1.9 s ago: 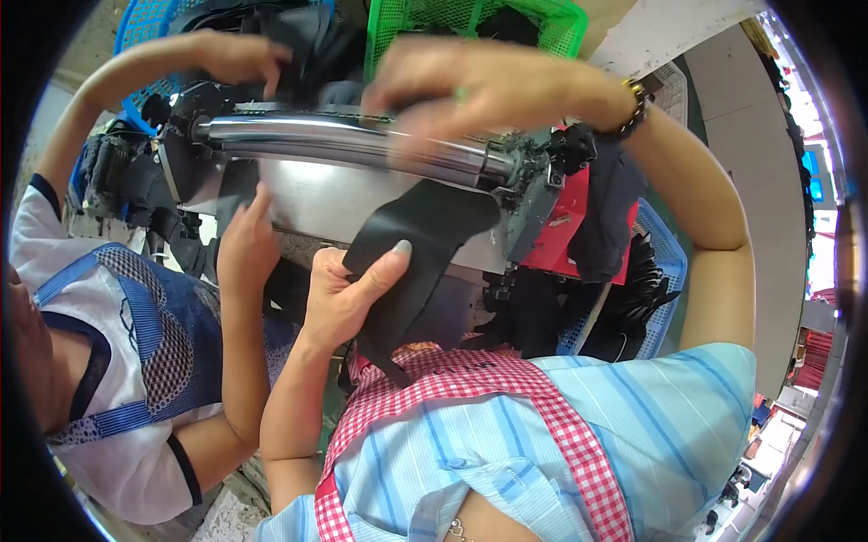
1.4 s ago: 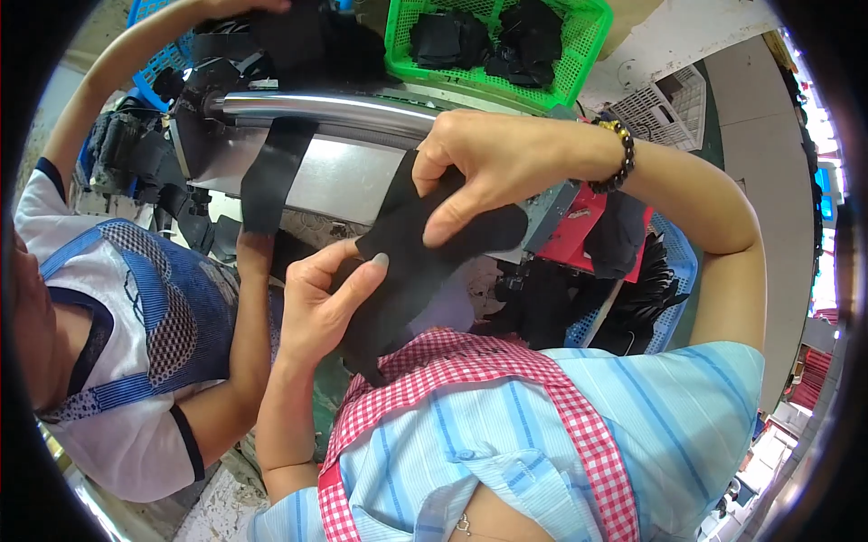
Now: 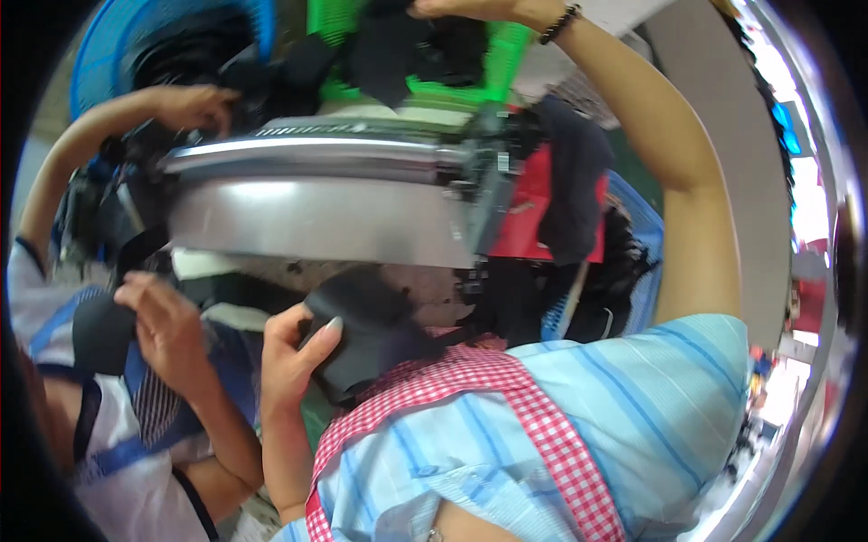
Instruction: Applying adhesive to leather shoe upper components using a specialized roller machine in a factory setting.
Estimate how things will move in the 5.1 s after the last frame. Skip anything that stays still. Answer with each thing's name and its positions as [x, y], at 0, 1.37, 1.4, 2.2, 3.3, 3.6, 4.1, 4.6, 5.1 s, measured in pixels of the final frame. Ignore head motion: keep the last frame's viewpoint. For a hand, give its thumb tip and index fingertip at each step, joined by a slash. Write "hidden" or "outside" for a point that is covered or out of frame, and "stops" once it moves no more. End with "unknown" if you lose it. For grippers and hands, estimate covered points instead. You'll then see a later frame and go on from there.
black leather shoe piece: [364, 329] [340, 251] [340, 245] [341, 219] [550, 163] [652, 119] [646, 115] hidden hidden
left hand: [325, 336]/[325, 328] [331, 274]/[336, 272] [329, 262]/[335, 262] [317, 217]/[293, 205] [548, 195]/[569, 171] [548, 215]/[569, 177] [585, 93]/[619, 67] [552, 232]/[562, 220] [455, 299]/[454, 288]
right hand: [387, 16]/[394, 4] [379, 129]/[365, 108] [355, 130]/[350, 115] [340, 142]/[370, 128] [556, 162]/[558, 152] [655, 116]/[651, 117] [685, 145]/[660, 134] [537, 304]/[536, 278] [483, 290]/[517, 278]

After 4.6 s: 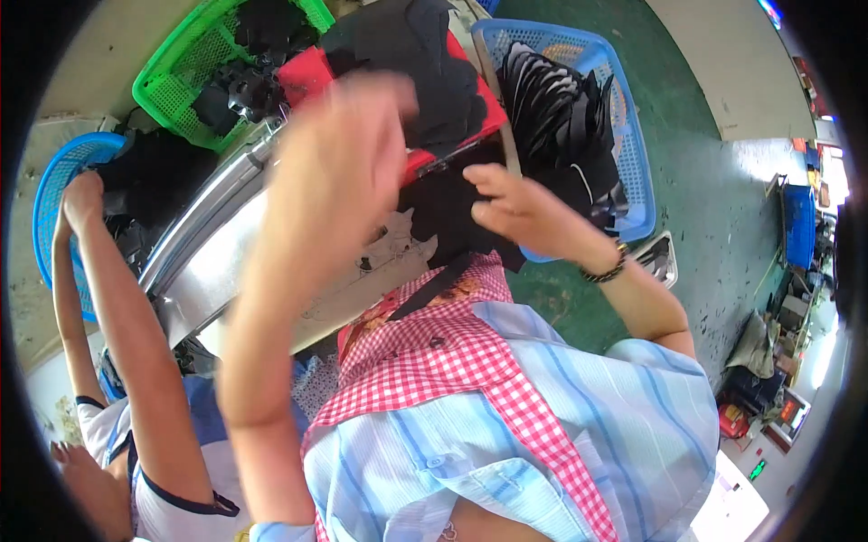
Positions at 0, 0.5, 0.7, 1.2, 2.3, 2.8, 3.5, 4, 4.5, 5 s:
black leather shoe piece: hidden hidden hidden [433, 202] [349, 282] [358, 273] [314, 297] [270, 316] [242, 228] [132, 268]
black leather shoe piece: hidden hidden hidden hidden hidden hidden hidden [331, 321] [276, 320] [221, 324]
left hand: [388, 143]/[399, 120] [425, 239]/[426, 226] [433, 237]/[428, 223] [424, 244]/[425, 230] [326, 305]/[308, 296] [359, 289]/[341, 274] [314, 311]/[317, 310] [269, 326]/[284, 323] [268, 346]/[262, 327] [239, 338]/[250, 328]
right hand: [471, 214]/[462, 184] [453, 214]/[484, 181] [449, 216]/[471, 188] [442, 237]/[470, 204] [378, 264]/[350, 240] [378, 273]/[361, 253] [317, 279]/[331, 276] [272, 273]/[251, 245] [194, 189]/[201, 180] [201, 319]/[202, 285]

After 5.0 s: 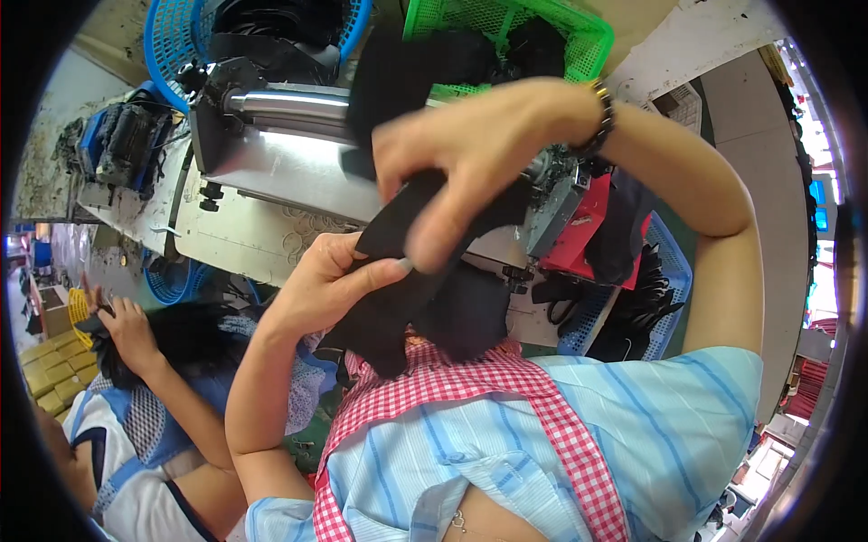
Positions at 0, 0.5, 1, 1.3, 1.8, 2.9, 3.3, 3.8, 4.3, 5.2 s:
black leather shoe piece: [387, 88] [427, 253] [359, 110] hidden hidden hidden hidden hidden hidden hidden
black leather shoe piece: [401, 241] [359, 287] [388, 228] [413, 196] [470, 50] hidden hidden hidden hidden hidden
black leather shoe piece: hidden hidden [428, 300] [460, 265] [415, 257] [447, 276] [460, 313] [419, 205] [473, 45] hidden
black leather shoe piece: hidden hidden hidden hidden hidden hidden hidden [402, 295] [392, 247] [406, 230]
left hand: [399, 268]/[403, 266] [341, 265]/[350, 276] [371, 260]/[374, 277] [408, 223]/[405, 243] [374, 228]/[373, 251] [428, 289]/[425, 275] [440, 301]/[417, 314] [403, 235]/[400, 231] [387, 228]/[386, 246] [418, 190]/[406, 202]
right hand: [432, 229]/[422, 192] [389, 236]/[404, 218] [448, 71]/[435, 58] [462, 127]/[474, 110] [484, 10]/outside [644, 247]/[635, 221] [505, 294]/[501, 262] [433, 123]/[441, 124] [498, 24]/[483, 3] [441, 112]/[465, 105]

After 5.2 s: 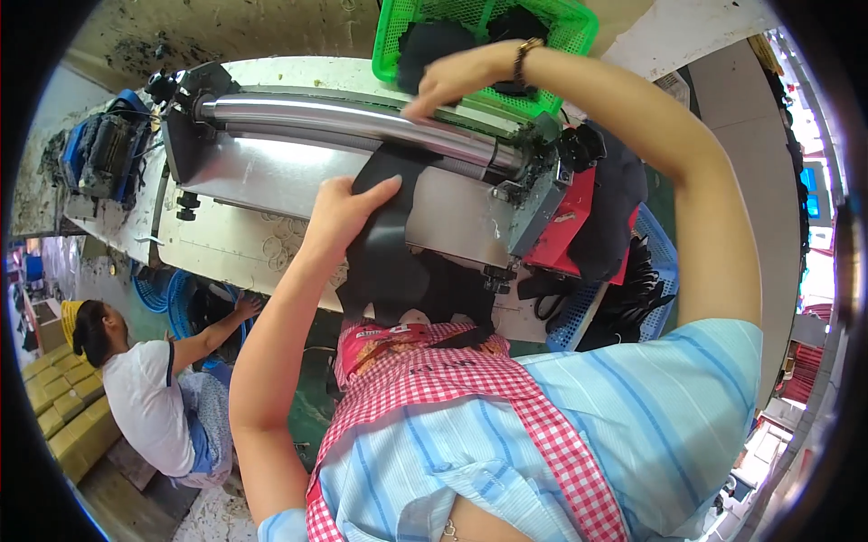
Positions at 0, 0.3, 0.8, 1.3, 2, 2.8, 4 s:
black leather shoe piece: [385, 230] [414, 123] [652, 93] hidden hidden hidden hidden
black leather shoe piece: hidden hidden hidden [436, 283] [409, 300] [392, 156] hidden
black leather shoe piece: hidden hidden hidden hidden hidden [433, 284] [379, 253]
left hand: [396, 189]/[385, 202] [386, 223]/[374, 222] [589, 285]/[602, 254] [410, 284]/[412, 253] [392, 299]/[396, 290] [399, 263]/[386, 247] [380, 202]/[378, 230]
right hand: [421, 107]/[446, 100] [432, 86]/[432, 78] [650, 150]/[624, 111] [491, 323]/[486, 293] [437, 299]/[442, 292] [420, 82]/[438, 78] [448, 64]/[459, 21]

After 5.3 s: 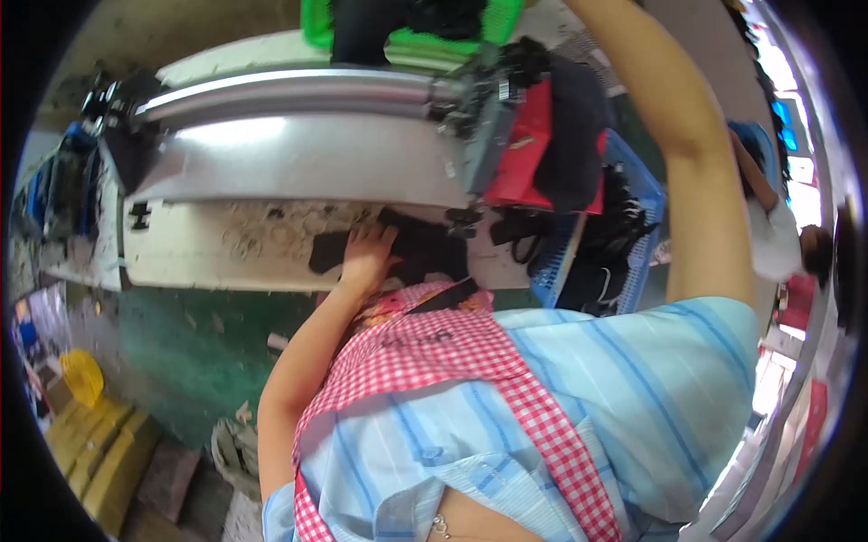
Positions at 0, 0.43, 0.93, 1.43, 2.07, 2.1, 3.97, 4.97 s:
black leather shoe piece: [414, 251] [421, 289] [320, 205] [323, 186] [334, 158] [330, 153] hidden hidden
black leather shoe piece: hidden hidden hidden hidden hidden hidden [404, 252] [360, 282]
left hand: [398, 257]/[392, 234] [375, 280]/[381, 269] [308, 203]/[316, 235] [308, 173]/[318, 195] [306, 148]/[285, 134] [307, 162]/[286, 146] [396, 260]/[390, 256] [333, 271]/[328, 266]
right hand: outside [555, 223]/[542, 155] [340, 12]/[330, 23] [329, 79]/[360, 86] [372, 65]/[383, 58] [365, 74]/[385, 71] unknown

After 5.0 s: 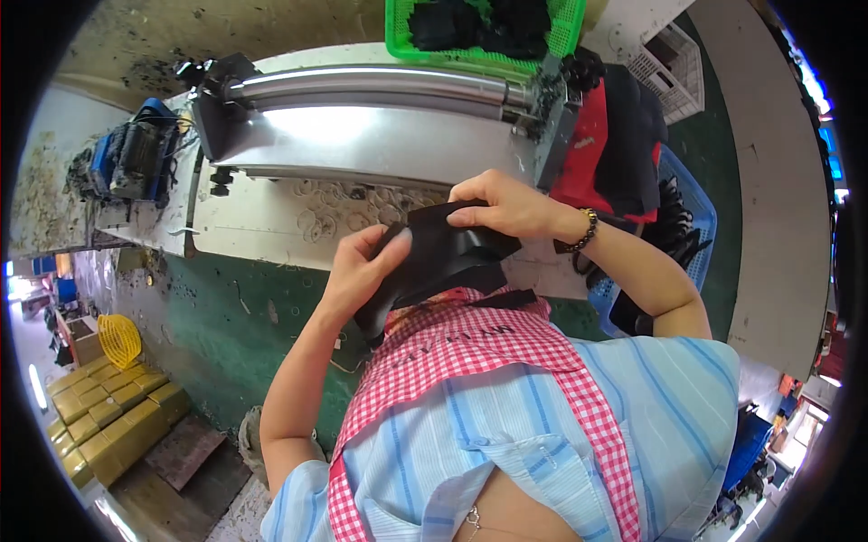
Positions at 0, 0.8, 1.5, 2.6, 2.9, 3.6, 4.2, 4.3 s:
black leather shoe piece: [431, 257] [399, 168] [377, 79] hidden hidden hidden hidden hidden
black leather shoe piece: hidden hidden [391, 198] [452, 250] [475, 239] [443, 261] [412, 156] [417, 139]
black leather shoe piece: hidden hidden hidden hidden hidden hidden [458, 169] [413, 216]
left hand: [406, 246]/[401, 243] [394, 179]/[400, 201] [390, 157]/[390, 166] [422, 251]/[421, 230] [449, 239]/[456, 224] [432, 221]/[423, 234] [407, 168]/[408, 185] [410, 184]/[409, 183]
right hand: [449, 226]/[453, 216] [423, 51]/[422, 40] [443, 161]/[415, 123] outside [640, 181]/[617, 159] [463, 227]/[454, 194] [411, 66]/[425, 77] [419, 74]/[431, 74]

